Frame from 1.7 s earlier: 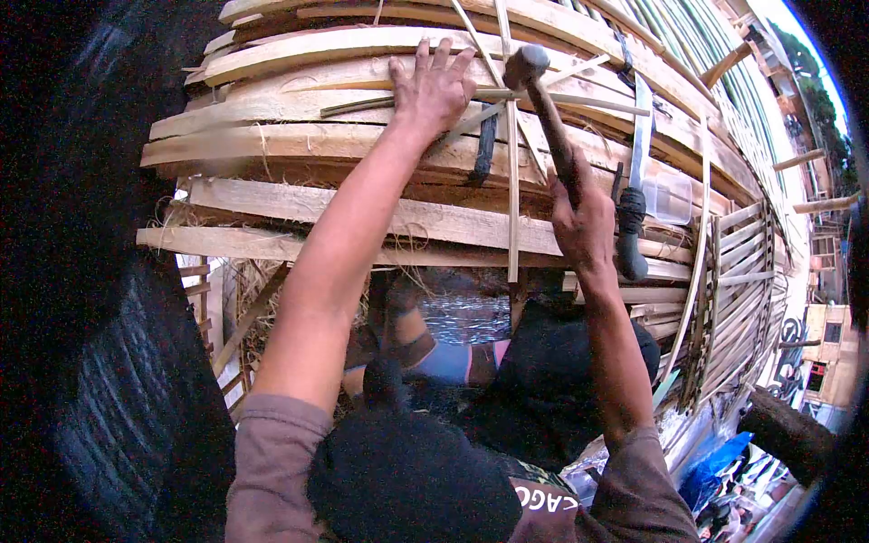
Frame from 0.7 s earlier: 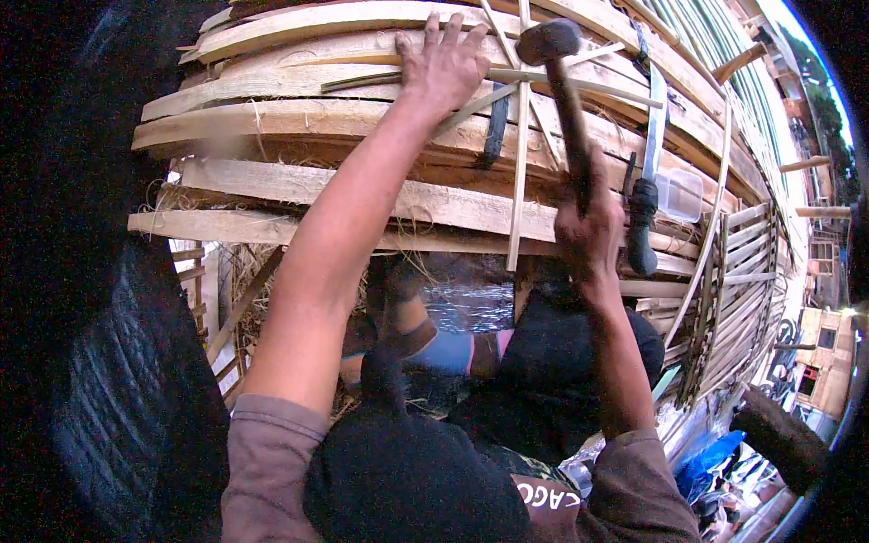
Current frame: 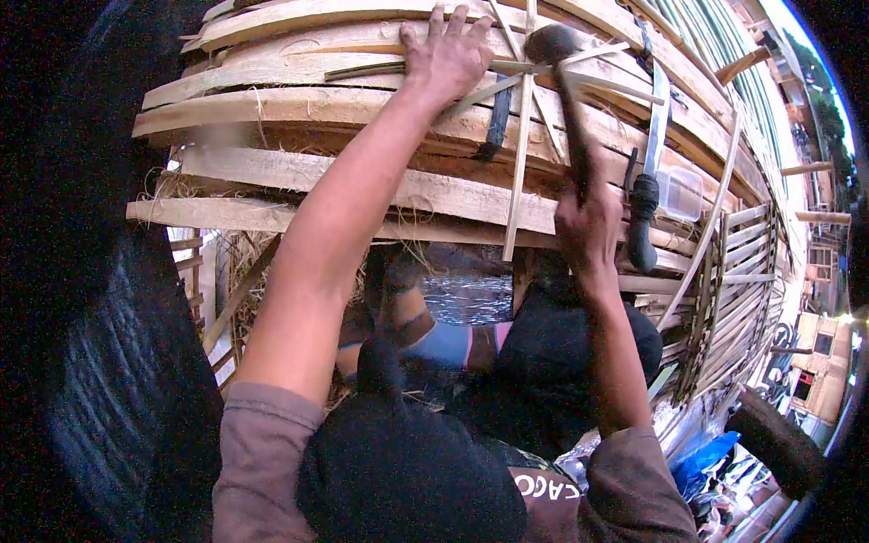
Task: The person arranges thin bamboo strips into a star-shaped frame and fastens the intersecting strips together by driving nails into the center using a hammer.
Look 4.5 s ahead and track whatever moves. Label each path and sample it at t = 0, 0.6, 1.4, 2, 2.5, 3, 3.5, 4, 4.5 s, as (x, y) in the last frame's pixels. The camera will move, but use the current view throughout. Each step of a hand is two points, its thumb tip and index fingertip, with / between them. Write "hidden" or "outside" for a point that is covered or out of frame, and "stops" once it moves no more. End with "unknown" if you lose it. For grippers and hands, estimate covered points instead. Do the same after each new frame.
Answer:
star-shaped bamboo strip frame: (528, 69) (527, 69) (528, 70) (529, 71) (536, 55) hidden hidden hidden outside
hammer with wooden handle: (572, 107) (598, 91) (566, 116) (616, 126) (605, 251) (642, 285) (633, 344) (604, 344) (581, 333)
left hand: (478, 49)/(483, 17) (479, 49)/(486, 13) (481, 51)/(482, 20) (497, 57)/(493, 23) (521, 61)/(494, 47) unknown
right hand: (570, 171)/(589, 130) (582, 162)/(613, 120) (560, 169)/(581, 131) (595, 190)/(625, 161) (585, 304)/(612, 274) (608, 345)/(640, 313) (596, 398)/(617, 363) (572, 398)/(594, 363) (556, 384)/(580, 347)

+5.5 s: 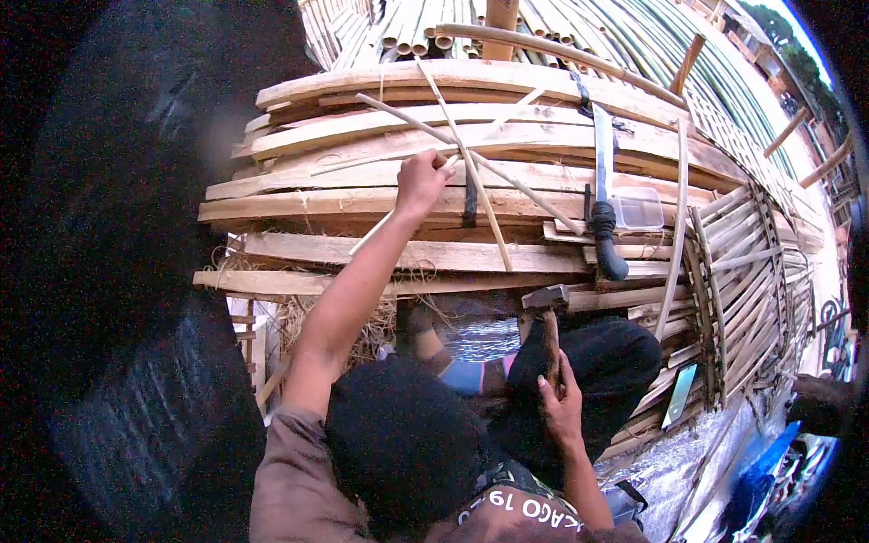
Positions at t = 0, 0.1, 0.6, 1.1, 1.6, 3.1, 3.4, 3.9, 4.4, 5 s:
star-shaped bamboo strip frame: (463, 151) (471, 153) stops
hammer with wooden handle: (551, 335) (549, 334) (546, 335) (542, 336) (509, 160) (497, 156) (490, 132) (494, 159) (494, 146) (496, 134)
left hand: (452, 170)/(444, 168) (459, 173)/(452, 171) (468, 174)/(458, 146) (482, 180)/(467, 140) (467, 181)/(465, 134) (468, 178)/(465, 130) (472, 176)/(465, 128) (465, 173)/(462, 131) (462, 167)/(459, 128) (467, 173)/(465, 128)
right hand: (541, 380)/(560, 350) (539, 379)/(558, 350) (537, 379)/(557, 347) (535, 383)/(552, 353) (527, 218)/(536, 170) (528, 201)/(518, 162) (513, 180)/(510, 137) (525, 203)/(520, 170) (516, 181)/(516, 148) (505, 170)/(506, 128)

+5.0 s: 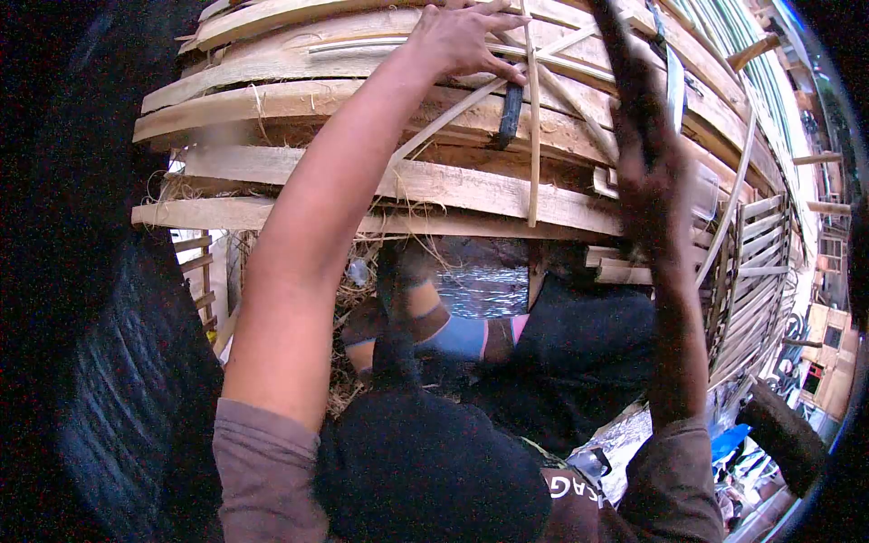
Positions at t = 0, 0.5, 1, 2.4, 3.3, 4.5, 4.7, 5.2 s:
star-shaped bamboo strip frame: (531, 54) (531, 55) (531, 55) (532, 56) outside outside outside outside
hammer with wooden handle: (618, 48) (572, 80) (586, 71) (597, 96) (634, 276) (624, 277) stops
left hand: (512, 78)/(517, 19) (513, 80)/(520, 17) (513, 83)/(516, 23) (513, 77)/(522, 20) outside outside outside outside
right hand: (617, 105)/(637, 47) (584, 150)/(596, 99) (596, 145)/(614, 97) (588, 160)/(618, 120) (612, 328)/(635, 296) (601, 325)/(632, 293) stops

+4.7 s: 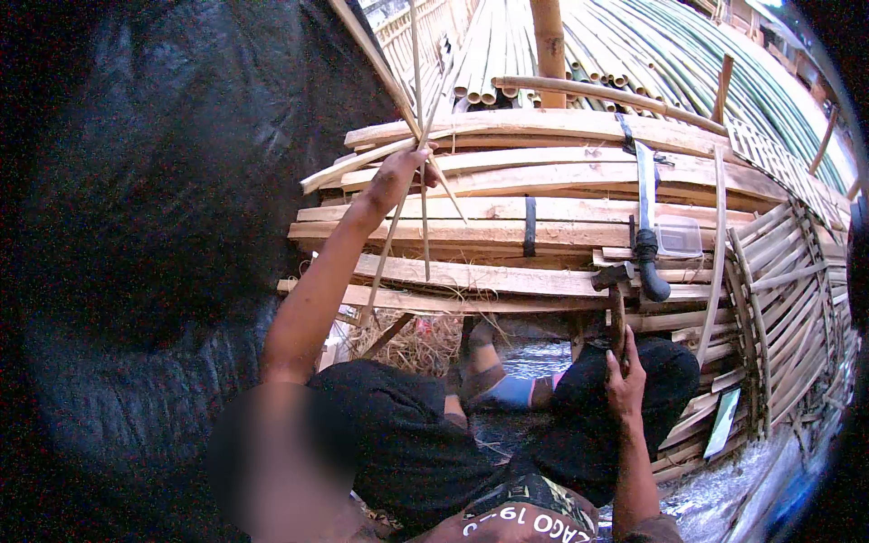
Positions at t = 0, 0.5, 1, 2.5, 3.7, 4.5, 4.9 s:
star-shaped bamboo strip frame: (421, 143) (408, 136) (417, 154) (413, 171) (388, 37) (374, 90) (400, 90)
left hand: (425, 145)/(438, 153) (415, 158)/(394, 134) (417, 174)/(404, 145) (429, 187)/(403, 160) (406, 46)/(349, 22) (387, 101)/(382, 62) (400, 90)/(379, 71)

